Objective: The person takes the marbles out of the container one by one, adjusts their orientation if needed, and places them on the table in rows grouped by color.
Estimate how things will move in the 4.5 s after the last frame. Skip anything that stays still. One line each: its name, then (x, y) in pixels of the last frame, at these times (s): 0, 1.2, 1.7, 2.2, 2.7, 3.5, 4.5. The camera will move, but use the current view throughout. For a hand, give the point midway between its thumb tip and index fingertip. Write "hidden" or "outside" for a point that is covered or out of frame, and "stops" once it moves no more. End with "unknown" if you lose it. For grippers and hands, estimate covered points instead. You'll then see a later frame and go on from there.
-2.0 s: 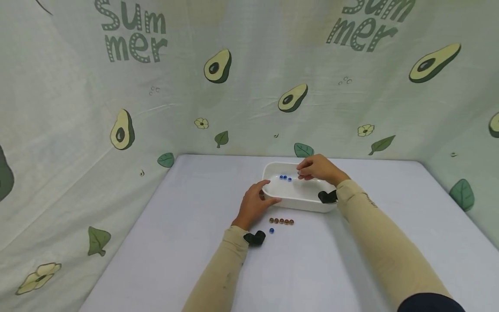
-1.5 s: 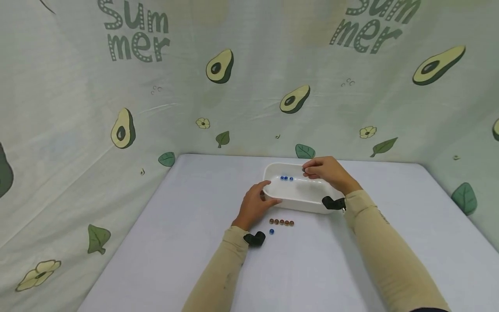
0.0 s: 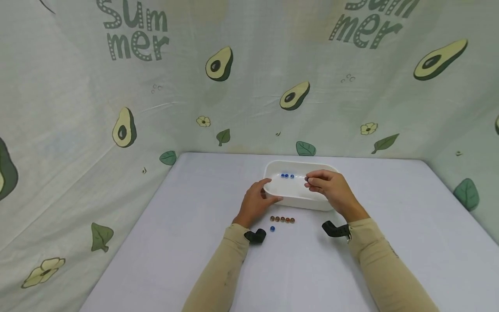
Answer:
blue glass marble: (306, 179) (298, 197) (280, 220) (279, 228) stops
right hand: (311, 179) (301, 200) (282, 223) (281, 232) (282, 232) (278, 233) (281, 229)

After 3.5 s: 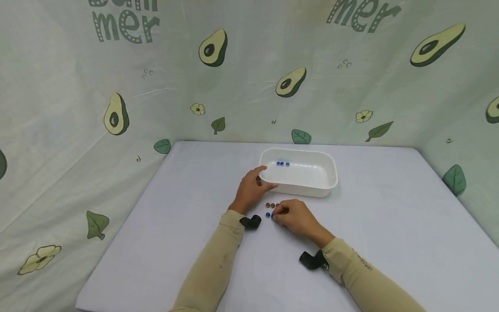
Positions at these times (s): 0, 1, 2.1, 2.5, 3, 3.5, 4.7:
right hand: (275, 220) (278, 216) (277, 217) (278, 216) (283, 209) (294, 184) (293, 161)

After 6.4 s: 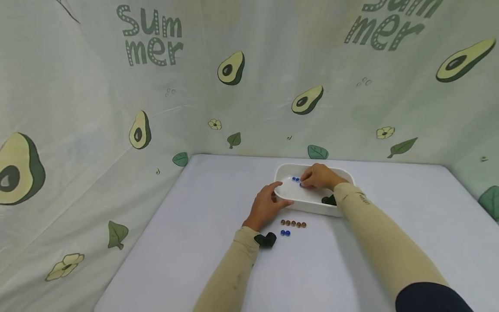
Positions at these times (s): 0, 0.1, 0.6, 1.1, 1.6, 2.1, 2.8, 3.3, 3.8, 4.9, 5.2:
blue glass marble: (302, 184) (302, 184) (303, 185) (306, 172) (313, 168) (317, 169) (315, 180) (319, 187) (312, 202) (294, 230) (294, 231)
right hand: (304, 185) (304, 186) (306, 186) (310, 174) (317, 168) (322, 169) (320, 181) (322, 188) (316, 204) (297, 234) (298, 234)

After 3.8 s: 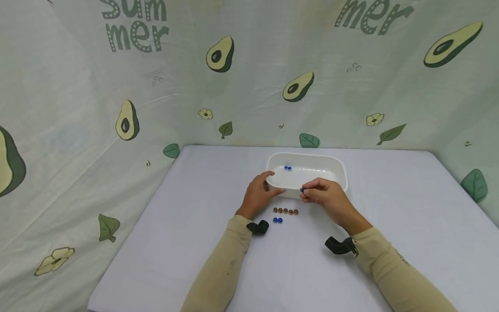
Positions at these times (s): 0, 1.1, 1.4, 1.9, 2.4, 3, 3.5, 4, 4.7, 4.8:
blue glass marble: (302, 190) (285, 219) (286, 219) (285, 220) (283, 223) (276, 230) (276, 230) (275, 230) stops
right hand: (306, 192) (288, 222) (289, 223) (288, 224) (287, 226) (285, 226) (284, 224) (278, 230) (275, 236) (274, 237)

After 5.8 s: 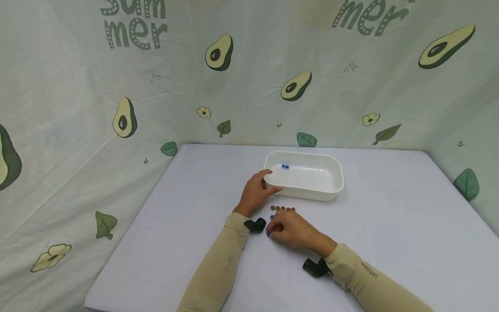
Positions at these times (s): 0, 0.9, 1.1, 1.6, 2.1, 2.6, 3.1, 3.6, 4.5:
blue glass marble: (269, 233) (275, 226) (281, 221) stops
right hand: (271, 237) (278, 230) (284, 226) (288, 221) stops

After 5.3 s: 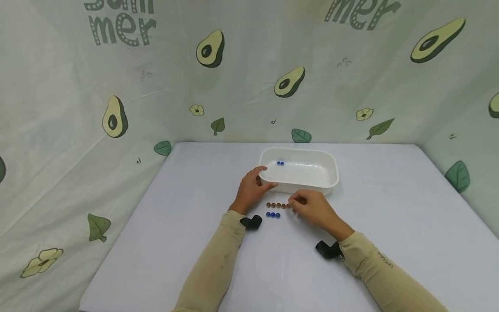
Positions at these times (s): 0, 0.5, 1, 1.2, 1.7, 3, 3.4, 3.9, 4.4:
right hand: (292, 204) (295, 186) (300, 155) (296, 153) (293, 149) (287, 165) stops

